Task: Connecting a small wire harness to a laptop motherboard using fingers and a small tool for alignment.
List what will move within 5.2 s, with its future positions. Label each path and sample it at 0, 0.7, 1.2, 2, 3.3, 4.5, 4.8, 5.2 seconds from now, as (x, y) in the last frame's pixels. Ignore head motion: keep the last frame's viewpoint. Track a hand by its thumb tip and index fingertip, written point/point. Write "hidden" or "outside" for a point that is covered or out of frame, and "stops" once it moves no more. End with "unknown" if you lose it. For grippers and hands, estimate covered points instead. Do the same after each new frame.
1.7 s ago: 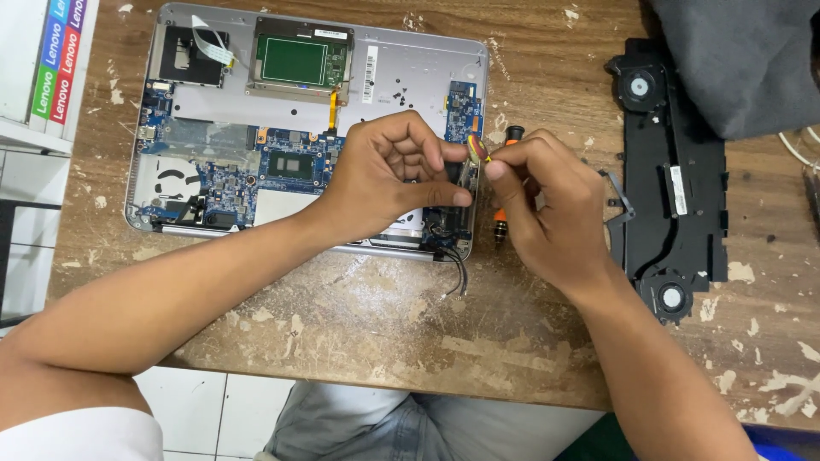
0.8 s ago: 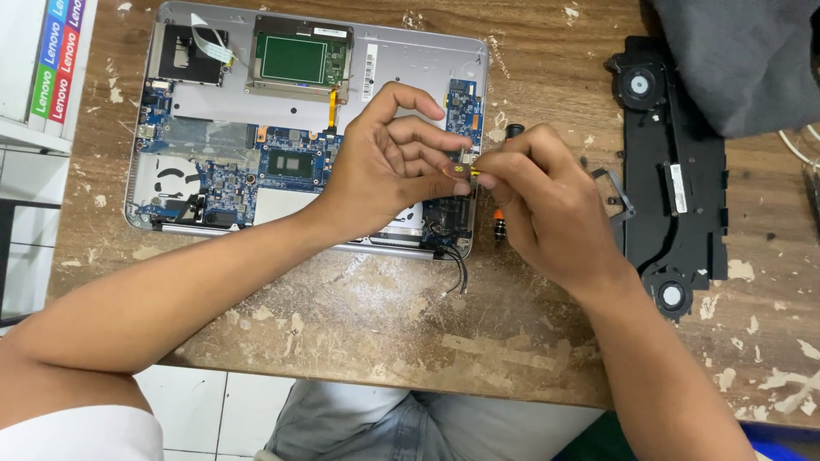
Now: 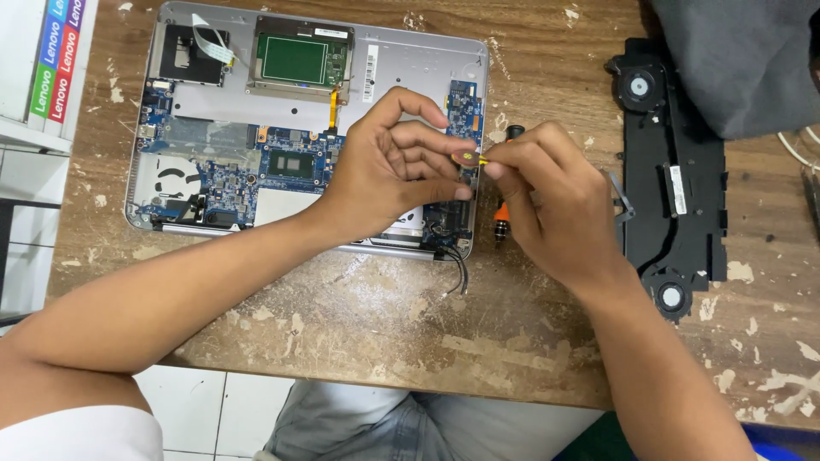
small yellow tool with round brown tip: (478, 160) (477, 158) (491, 133) (483, 115) (474, 104) (481, 130) (479, 140) (482, 142)
small green circuit card with white label: (469, 175) (470, 173) (469, 150) (458, 131) (446, 124) (445, 142) stops
left hand: (466, 196)/(443, 131) (465, 192)/(445, 132) (471, 178)/(453, 117) (466, 150)/(438, 90) (450, 144)/(411, 73) (444, 169)/(424, 91) stops
right hand: (493, 163)/(490, 164) (492, 163)/(486, 157) (494, 134)/(491, 135) (463, 110)/(466, 113) (460, 101)/(456, 91) (468, 130)/(472, 132) (464, 142)/(467, 138) (466, 145)/(470, 140)

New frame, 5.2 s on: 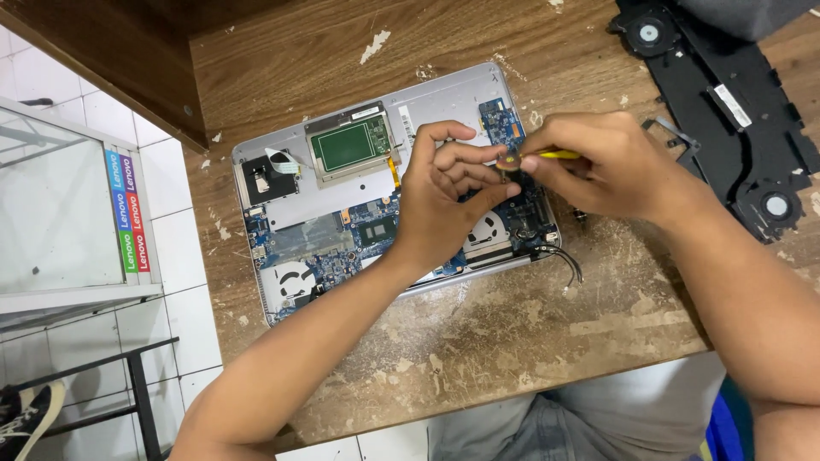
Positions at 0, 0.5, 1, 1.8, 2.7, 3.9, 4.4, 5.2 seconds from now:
small yellow tool with round brown tip: (537, 156) (513, 148) (505, 151) (500, 157) (502, 180) (523, 140) stops
small green circuit card with white label: (507, 174) (503, 170) (503, 170) (500, 172) hidden (501, 163) (487, 158) (505, 162)
left hand: (513, 193)/(474, 141) (511, 196)/(472, 144) (513, 194)/(473, 141) (510, 189)/(468, 140) (510, 191)/(468, 138) (499, 174)/(469, 138) (487, 162)/(468, 136) (499, 172)/(495, 157)
right hand: (524, 165)/(526, 159) (521, 154)/(509, 132) (515, 161)/(495, 136) (511, 165)/(487, 146) (517, 184)/(492, 170) (523, 146)/(505, 125) (523, 149)/(516, 130) (518, 151)/(528, 148)

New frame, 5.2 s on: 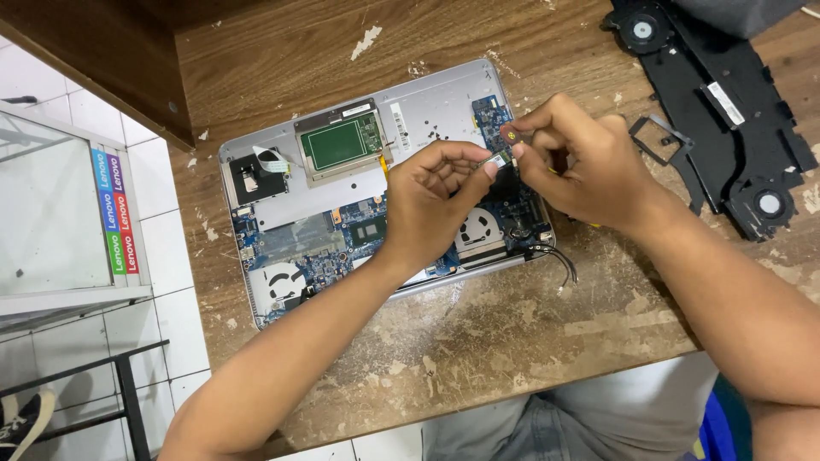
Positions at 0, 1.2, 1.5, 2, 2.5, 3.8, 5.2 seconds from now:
small yellow tool with round brown tip: (521, 137) (524, 127) (522, 136) (513, 146) (507, 149) stops
small green circuit card with white label: (498, 160) (491, 156) (481, 158) (482, 150) (486, 155) stops
left hand: (492, 170)/(488, 154) (489, 166)/(484, 153) (478, 161)/(453, 129) (487, 161)/(449, 127) (488, 168)/(453, 136) (489, 169)/(456, 142) (493, 172)/(459, 143)
right hand: (512, 148)/(522, 146) (521, 135)/(523, 128) (519, 142)/(507, 121) (511, 155)/(500, 138) (507, 159)/(501, 153) stops

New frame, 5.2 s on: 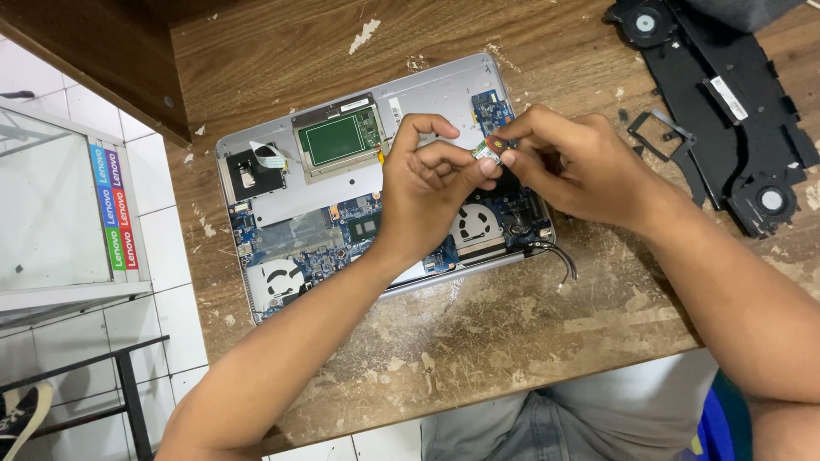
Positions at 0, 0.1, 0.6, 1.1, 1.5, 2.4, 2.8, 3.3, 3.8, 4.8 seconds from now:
small yellow tool with round brown tip: (506, 146) (506, 146) (506, 146) (529, 124) (537, 146) (521, 153) (536, 140) (519, 157) stops
small green circuit card with white label: (486, 154) (488, 156) (494, 162) (497, 163) (496, 158) (488, 157) (484, 151) (493, 169) (498, 176) (483, 165)
left hand: (492, 168)/(458, 139) (495, 170)/(460, 142) (500, 175)/(466, 149) (501, 174)/(473, 149) (493, 169)/(468, 148) (486, 165)/(459, 152) (480, 159)/(452, 149) (496, 173)/(476, 163) (495, 181)/(475, 167) (483, 165)/(454, 151)
right hand: (506, 161)/(499, 148) (505, 162)/(499, 148) (505, 160)/(496, 145) (522, 137)/(521, 119) (519, 149)/(514, 133) (506, 164)/(500, 143) (521, 142)/(524, 130) (505, 167)/(500, 149) stops

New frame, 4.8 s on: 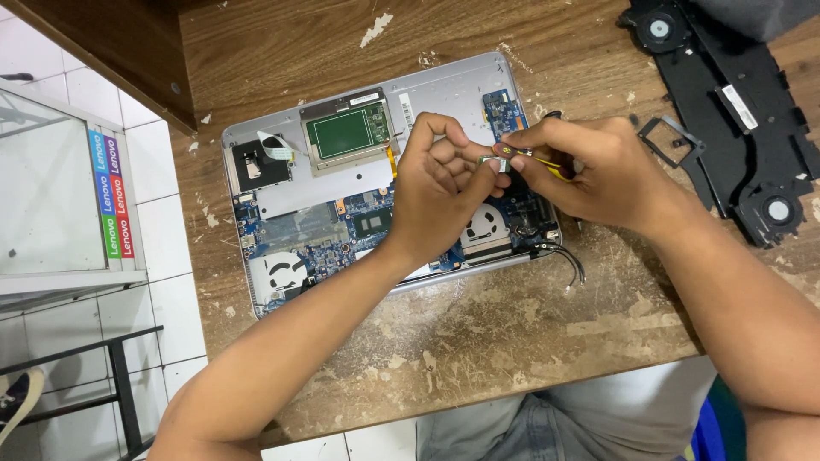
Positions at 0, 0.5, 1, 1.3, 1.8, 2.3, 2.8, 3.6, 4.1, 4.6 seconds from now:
small yellow tool with round brown tip: (527, 154) (528, 153) (531, 151) (529, 160) (536, 135) (537, 162) (531, 150) (531, 159) (538, 162) (534, 165)
small green circuit card with white label: (495, 164) (488, 157) (488, 152) (498, 168) (511, 176) stops
left hand: (494, 164)/(466, 149) (497, 161)/(462, 143) (495, 161)/(459, 139) (512, 173)/(474, 144) (516, 185)/(485, 149) (512, 177)/(474, 148) (515, 184)/(484, 151) (516, 183)/(480, 151) (512, 182)/(486, 151) (508, 184)/(491, 162)
right hand: (512, 164)/(507, 146) (514, 164)/(507, 145) (516, 161)/(512, 143) (509, 174)/(505, 153) (531, 145)/(526, 130) (529, 169)/(523, 160) (525, 162)/(521, 147) (522, 169)/(515, 151) (525, 168)/(520, 153) (521, 176)/(514, 160)

